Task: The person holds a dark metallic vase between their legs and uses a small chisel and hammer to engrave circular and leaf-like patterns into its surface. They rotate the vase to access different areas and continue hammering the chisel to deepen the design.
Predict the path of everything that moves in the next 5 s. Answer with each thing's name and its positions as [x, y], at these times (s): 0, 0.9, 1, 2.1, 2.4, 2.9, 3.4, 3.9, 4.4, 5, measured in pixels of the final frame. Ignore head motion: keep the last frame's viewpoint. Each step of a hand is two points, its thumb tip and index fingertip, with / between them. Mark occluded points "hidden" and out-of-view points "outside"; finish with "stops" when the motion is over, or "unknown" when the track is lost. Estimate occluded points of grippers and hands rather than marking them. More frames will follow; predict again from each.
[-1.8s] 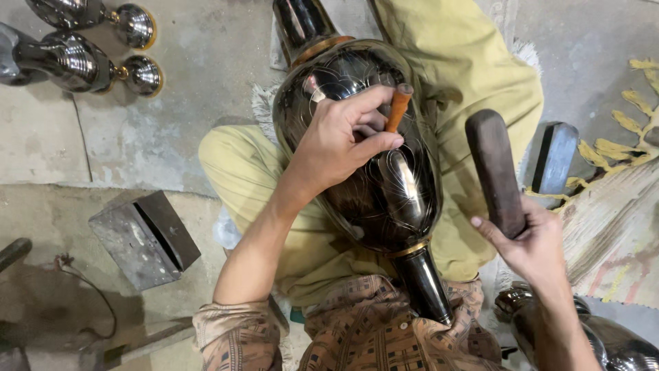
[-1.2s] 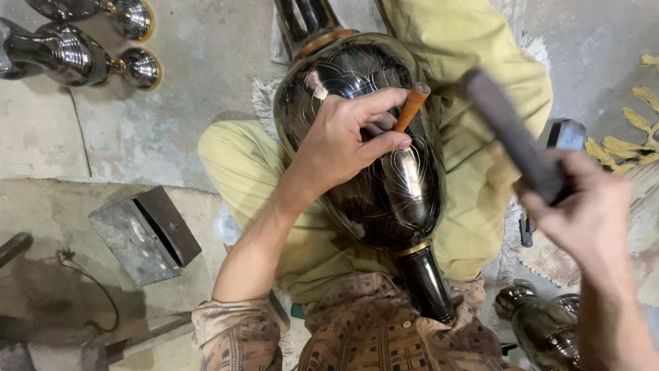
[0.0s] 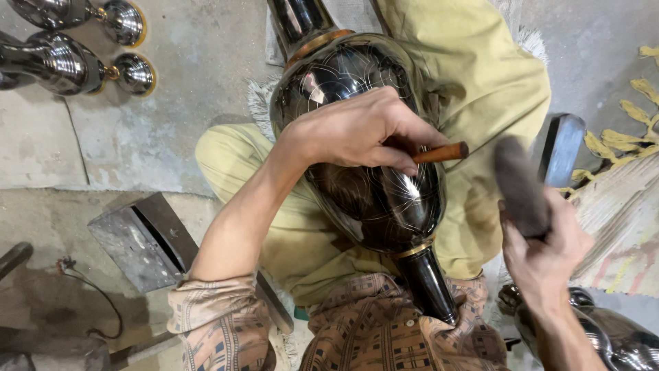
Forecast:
small orange-handled chisel: [440, 154] [442, 140] [444, 144] [417, 117] [382, 118] [350, 129] [352, 110] [410, 100] [421, 115] [424, 118]
dark wooden mallet stick: [522, 188] [481, 186] [550, 177] [575, 82] [499, 64] [404, 74] [463, 53] [480, 113] [504, 106] [502, 116]
left hand: [412, 175]/[454, 143] [417, 168]/[461, 133] [417, 171]/[461, 136] [413, 147]/[424, 111] [393, 137]/[387, 103] [374, 138]/[355, 119] [378, 123]/[355, 96] [410, 134]/[413, 78] [416, 143]/[430, 93] [417, 145]/[433, 94]
right hand: [509, 212]/[532, 192] [497, 219]/[509, 194] [503, 211]/[528, 198] [528, 149]/[557, 124] [515, 116]/[525, 68] [489, 79]/[462, 34] [511, 102]/[509, 59] [512, 147]/[520, 121] [522, 143]/[538, 120] [528, 155]/[550, 129]

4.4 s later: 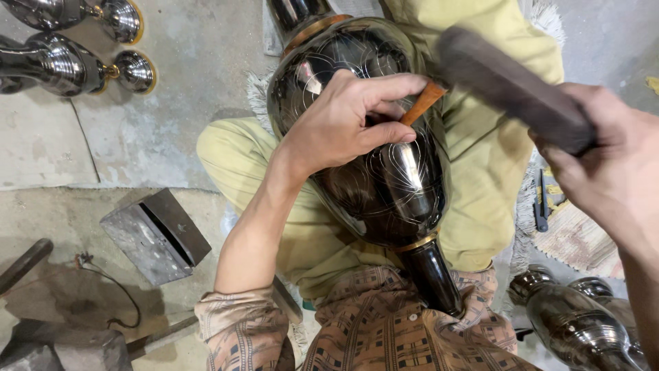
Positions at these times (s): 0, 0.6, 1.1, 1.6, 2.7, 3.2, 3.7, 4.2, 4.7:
small orange-handled chisel: [422, 104] [425, 107] [432, 113] [448, 154] [371, 121] [379, 123] [392, 125] [390, 107] [401, 109]
dark wooden mallet stick: [515, 90] [514, 100] [491, 142] [537, 181] [443, 81] [449, 78] [453, 73] [475, 93] [562, 51]
left hand: [417, 135]/[431, 79] [418, 137]/[434, 81] [416, 147]/[444, 90] [421, 172]/[473, 140] [389, 136]/[373, 110] [392, 144]/[387, 111] [397, 155]/[398, 129] [403, 137]/[397, 98] [407, 141]/[406, 103]
right hand: [534, 129]/[553, 104] [542, 142]/[567, 113] [516, 178]/[527, 150] [530, 187]/[546, 187] [545, 108]/[517, 59] [522, 109]/[507, 60] [526, 119]/[516, 70] [529, 131]/[531, 97] [511, 111]/[522, 62]

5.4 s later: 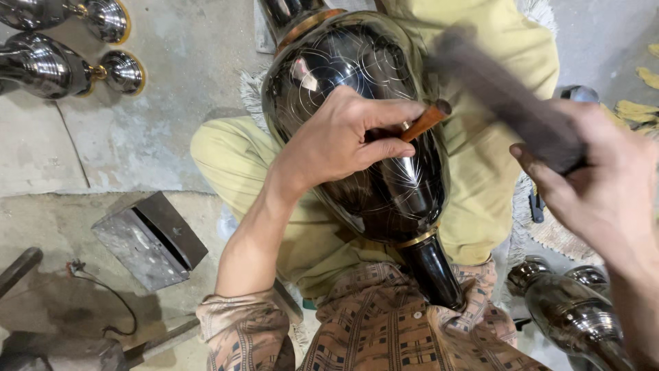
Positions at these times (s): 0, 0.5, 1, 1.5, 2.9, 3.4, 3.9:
small orange-handled chisel: [424, 122] [436, 143] [437, 156] [372, 114] [410, 127] [441, 148] [438, 128]
dark wooden mallet stick: [509, 101] [506, 131] [521, 149] [472, 114] [491, 109] [591, 126] [531, 144]
left hand: [420, 152]/[428, 116] [419, 171]/[444, 142] [414, 176]/[437, 148] [389, 133]/[369, 95] [409, 156]/[414, 120] [422, 173]/[451, 137] [425, 162]/[454, 119]
right hand: [533, 146]/[545, 121] [511, 174]/[541, 154] [506, 172]/[531, 159] [513, 160]/[514, 121] [530, 152]/[539, 118] [521, 175]/[563, 151] [504, 192]/[534, 171]

